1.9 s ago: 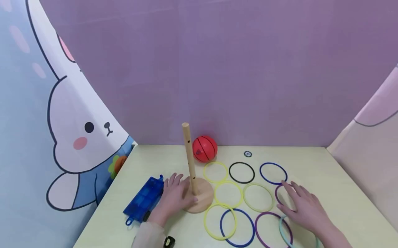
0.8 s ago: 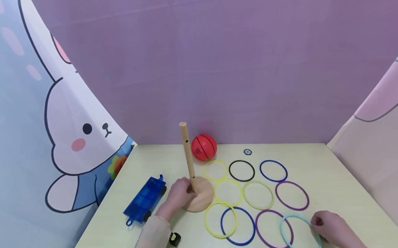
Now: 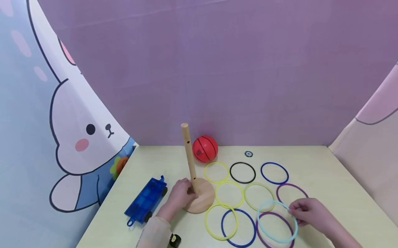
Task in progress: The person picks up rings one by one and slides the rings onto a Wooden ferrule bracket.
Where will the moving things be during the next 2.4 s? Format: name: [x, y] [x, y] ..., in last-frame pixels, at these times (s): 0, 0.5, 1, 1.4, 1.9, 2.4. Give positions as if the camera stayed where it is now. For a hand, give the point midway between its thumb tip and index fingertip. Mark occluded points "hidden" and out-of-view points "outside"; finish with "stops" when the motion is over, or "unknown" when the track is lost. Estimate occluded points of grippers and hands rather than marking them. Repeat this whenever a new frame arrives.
light blue ring: [277, 222] [252, 213] [225, 208] [207, 193] [192, 156] hidden
right hand: [288, 213] [263, 202] [236, 195] [221, 181] [209, 146] unknown

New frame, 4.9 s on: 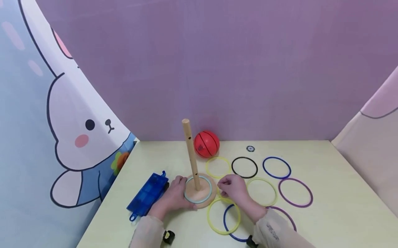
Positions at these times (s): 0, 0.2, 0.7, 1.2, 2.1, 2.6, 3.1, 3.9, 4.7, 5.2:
yellow ring: [224, 216] [224, 216] [223, 216] [225, 218] [211, 200] [200, 184] [192, 159] [190, 135] [201, 176] [200, 188]
right hand: [217, 186] [225, 192] [236, 209] [236, 211] [224, 191] [215, 175] [209, 150] [208, 130] [213, 171] [212, 183]

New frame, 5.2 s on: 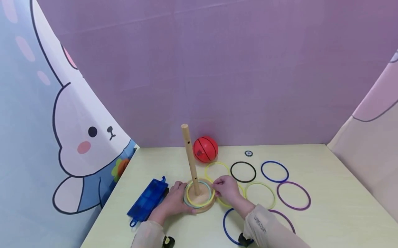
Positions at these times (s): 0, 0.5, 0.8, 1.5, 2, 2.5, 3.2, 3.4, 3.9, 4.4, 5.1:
yellow ring: [217, 172] [217, 172] [217, 172] [217, 172] [218, 173] [217, 174] [221, 173] [220, 176] [217, 189] [206, 192] [197, 160]
right hand: [212, 186] [221, 178] [226, 174] [227, 176] [229, 176] [230, 175] [232, 171] [231, 174] [229, 184] [219, 183] [211, 152]

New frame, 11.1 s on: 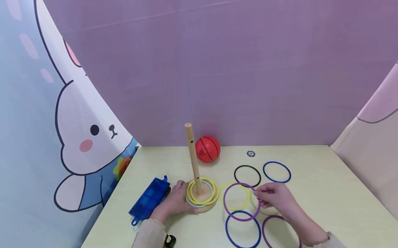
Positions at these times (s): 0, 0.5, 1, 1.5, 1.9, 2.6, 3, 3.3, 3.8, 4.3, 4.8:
purple ring: [242, 201] [215, 195] [198, 178] [191, 141] [195, 154] [202, 190] stops
right hand: [253, 194] [228, 186] [212, 168] [208, 135] [210, 148] [213, 183] [228, 181] [246, 176] [258, 177] [261, 179] [260, 180]

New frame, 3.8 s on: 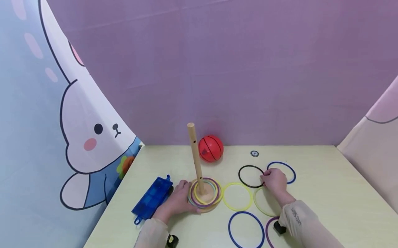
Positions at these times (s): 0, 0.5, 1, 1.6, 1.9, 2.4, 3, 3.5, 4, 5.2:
black ring: [251, 176] [252, 176] [250, 179] [244, 180] [240, 183] [226, 192] [211, 193] [200, 170] [194, 139] [207, 189]
right hand: [261, 177] [265, 179] [264, 180] [256, 178] [252, 180] [239, 187] [225, 187] [218, 165] [214, 138] [223, 184]

